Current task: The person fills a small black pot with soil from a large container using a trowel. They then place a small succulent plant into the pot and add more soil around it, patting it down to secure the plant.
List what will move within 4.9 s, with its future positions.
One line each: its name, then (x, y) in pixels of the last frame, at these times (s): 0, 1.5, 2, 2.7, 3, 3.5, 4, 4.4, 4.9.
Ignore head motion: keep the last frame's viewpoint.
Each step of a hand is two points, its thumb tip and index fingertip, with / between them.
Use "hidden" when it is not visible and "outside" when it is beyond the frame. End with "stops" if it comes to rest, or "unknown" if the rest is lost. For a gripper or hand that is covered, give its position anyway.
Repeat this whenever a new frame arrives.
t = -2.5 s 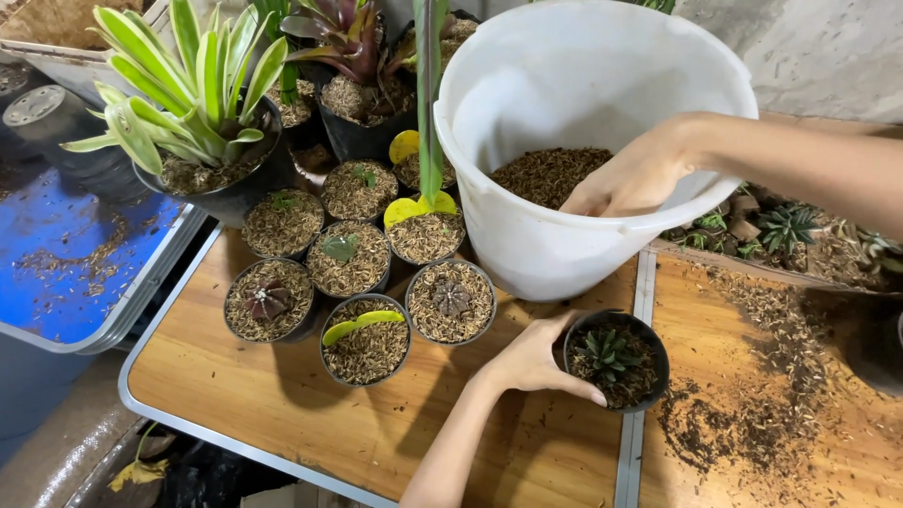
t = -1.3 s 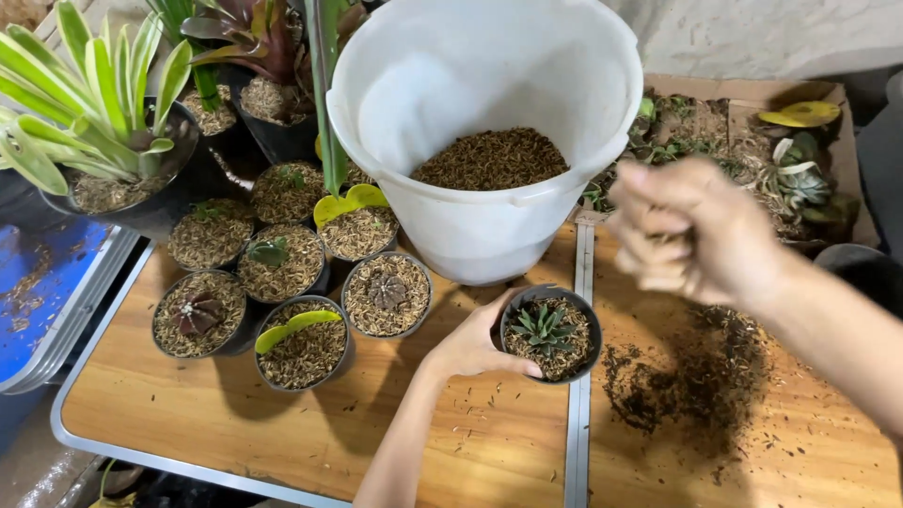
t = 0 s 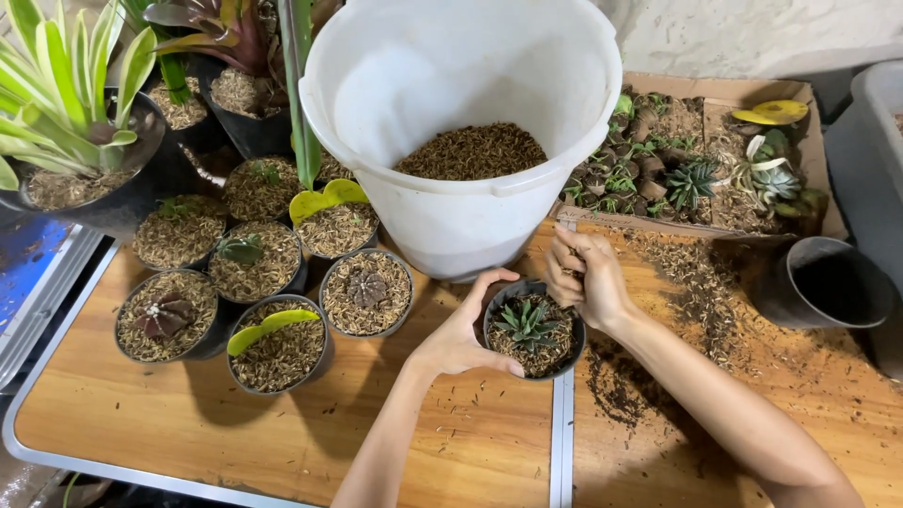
small black pot with spiky green succulent: (533, 330) (518, 341) stops
left hand: (523, 377)/(518, 281) (492, 368)/(507, 289) (492, 359)/(507, 291) (494, 350)/(512, 291) (491, 345)/(507, 288) (489, 344)/(501, 292) (512, 394)/(496, 297) (531, 404)/(487, 316) (536, 407)/(496, 309)
right hand: (563, 227)/(583, 274) (586, 266)/(596, 313) (571, 251)/(583, 298) (561, 237)/(578, 279) (554, 227)/(568, 268) (562, 232)/(528, 275) (608, 346)/(584, 278) (573, 381)/(565, 293) (569, 383)/(561, 296)

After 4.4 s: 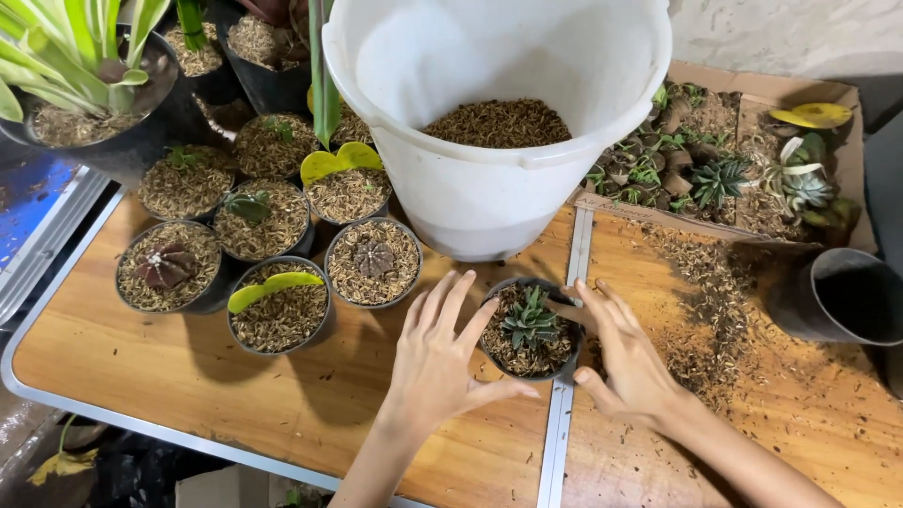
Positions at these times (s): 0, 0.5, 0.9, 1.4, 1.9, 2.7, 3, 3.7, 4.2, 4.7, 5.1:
left hand: (535, 394)/(498, 300) (539, 397)/(507, 294) (547, 405)/(495, 310) (568, 453)/(536, 377) (557, 434)/(527, 367) (527, 410)/(494, 348) (527, 415)/(503, 351) (531, 415)/(504, 351) (527, 407)/(500, 353) (522, 385)/(485, 355) (529, 398)/(489, 358)
right hand: (580, 375)/(581, 285) (576, 377)/(577, 287) (565, 402)/(578, 311) (577, 410)/(574, 328) (567, 426)/(552, 361) (602, 387)/(569, 348) (600, 375)/(567, 340) (707, 100)/(653, 103) (503, 208)/(471, 180) (509, 194)/(490, 214) (455, 113)/(435, 98)

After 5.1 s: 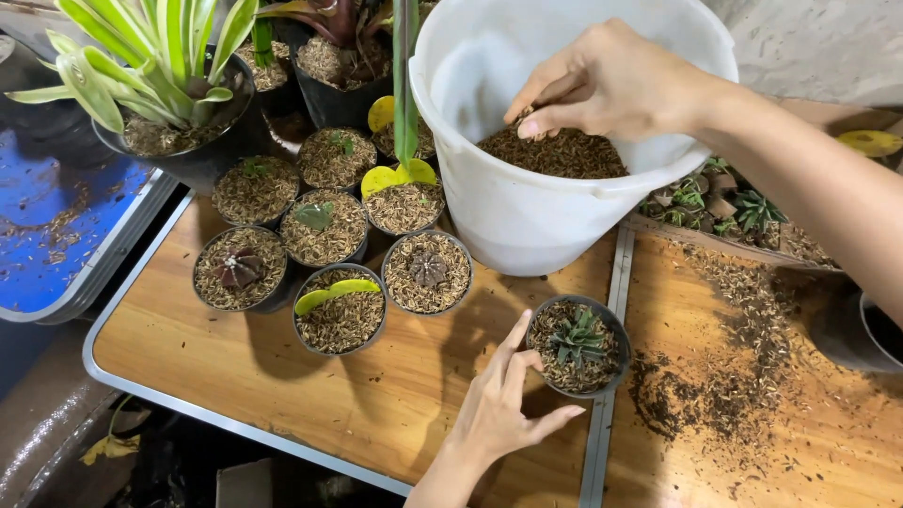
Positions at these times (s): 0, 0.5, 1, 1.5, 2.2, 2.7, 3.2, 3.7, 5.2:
left hand: (580, 408)/(538, 367) (581, 412)/(535, 371) (569, 404)/(524, 333) (556, 393)/(520, 334) (549, 392)/(533, 344) (571, 404)/(549, 342) (572, 405)/(550, 342) (582, 435)/(567, 379) (514, 367)/(507, 301)
right hand: (526, 138)/(507, 123) (677, 240)/(636, 216) (562, 352)/(541, 345) (559, 345)/(532, 348) (595, 326)/(537, 329) (625, 337)/(550, 314) (635, 323)/(554, 304) (611, 312)/(559, 289) (634, 369)/(620, 327)

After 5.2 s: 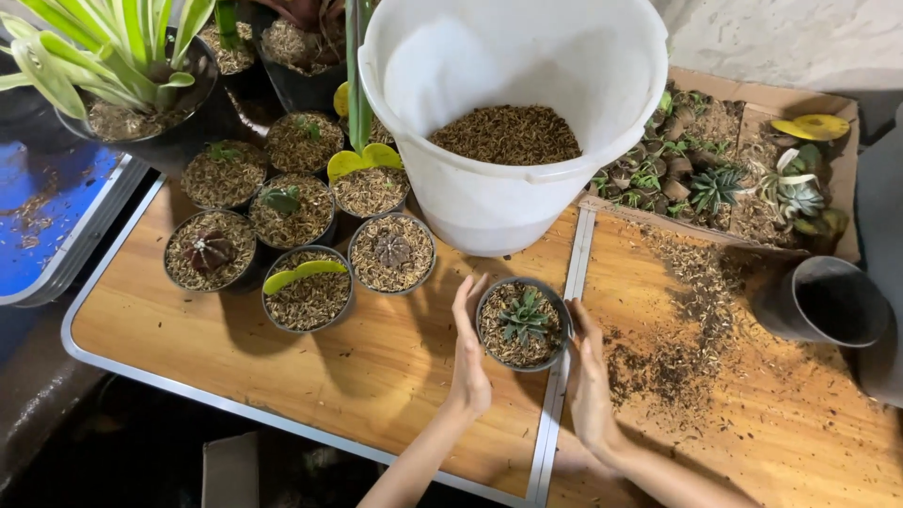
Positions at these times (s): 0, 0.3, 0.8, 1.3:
small black pot with spiky green succulent: (523, 323) (508, 335) (459, 354) (210, 409)
left hand: (469, 341)/(469, 280) (461, 373)/(465, 301) (497, 387)/(419, 329) (300, 402)/(189, 393)
right hand: (583, 342)/(577, 304) (555, 340)/(540, 303) (521, 310)/(478, 294) (311, 392)/(298, 350)

